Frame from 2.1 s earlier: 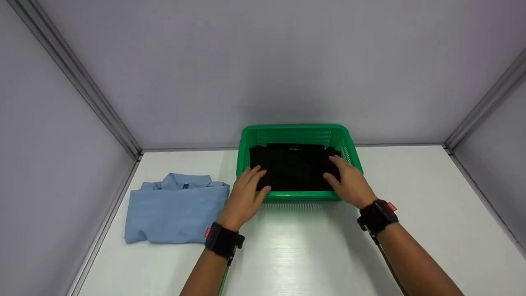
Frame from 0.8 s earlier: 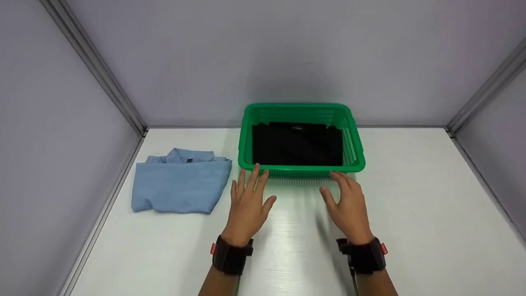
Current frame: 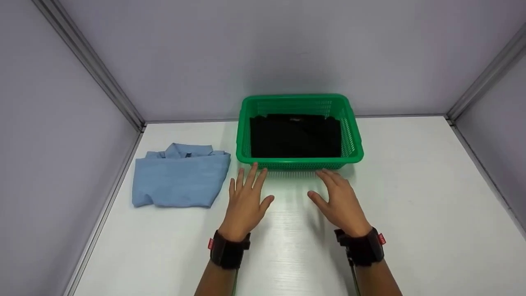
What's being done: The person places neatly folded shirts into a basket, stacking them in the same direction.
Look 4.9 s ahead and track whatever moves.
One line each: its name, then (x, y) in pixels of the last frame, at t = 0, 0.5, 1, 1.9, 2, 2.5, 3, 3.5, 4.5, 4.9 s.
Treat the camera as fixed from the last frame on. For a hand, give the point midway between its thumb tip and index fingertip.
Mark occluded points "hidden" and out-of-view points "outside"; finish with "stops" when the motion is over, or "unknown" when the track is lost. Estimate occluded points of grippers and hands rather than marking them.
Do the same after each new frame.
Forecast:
left hand: (271, 181) (273, 183) (274, 184) (240, 175) (235, 175) (221, 178) (197, 178) (183, 176) (189, 178) (190, 180)
right hand: (313, 181) (304, 186) (304, 186) unknown

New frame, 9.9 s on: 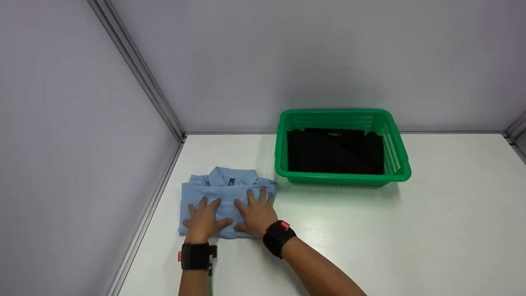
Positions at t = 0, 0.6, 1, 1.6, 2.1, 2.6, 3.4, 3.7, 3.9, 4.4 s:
light blue folded shirt: hidden (229, 209) (231, 212) (232, 216) (233, 219) (233, 220) (233, 222) stops

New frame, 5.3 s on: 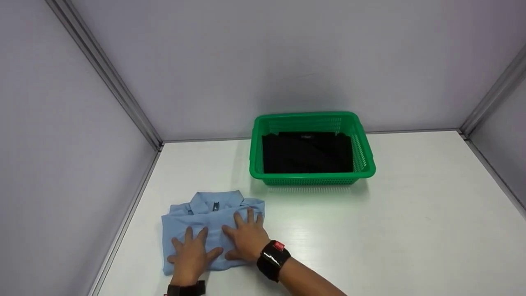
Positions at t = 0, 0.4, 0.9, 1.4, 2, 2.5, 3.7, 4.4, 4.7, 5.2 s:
light blue folded shirt: (213, 233) (215, 234) (216, 235) (218, 235) (222, 236) (225, 237) (234, 238) (242, 239) (244, 238) (250, 239)
left hand: (216, 237) (218, 238) (220, 238) (222, 240) (226, 241) (229, 241) (237, 241) (244, 241) (247, 242) (253, 243)
right hand: (225, 239) (226, 240) (228, 241) (230, 242) (234, 243) (237, 243) unknown

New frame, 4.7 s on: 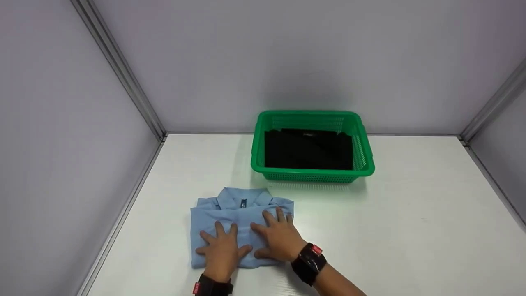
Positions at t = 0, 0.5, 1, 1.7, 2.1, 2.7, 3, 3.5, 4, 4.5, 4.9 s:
light blue folded shirt: (242, 229) (248, 231) (253, 230) (260, 232) (264, 232) (270, 232) (274, 232) (280, 232) (285, 233) (291, 233) (296, 233)
left hand: (245, 233) (250, 234) (254, 234) (261, 235) (265, 236) (271, 237) (275, 237) (281, 237) (286, 237) (291, 238) (296, 238)
right hand: (254, 237) (259, 238) (265, 239) unknown

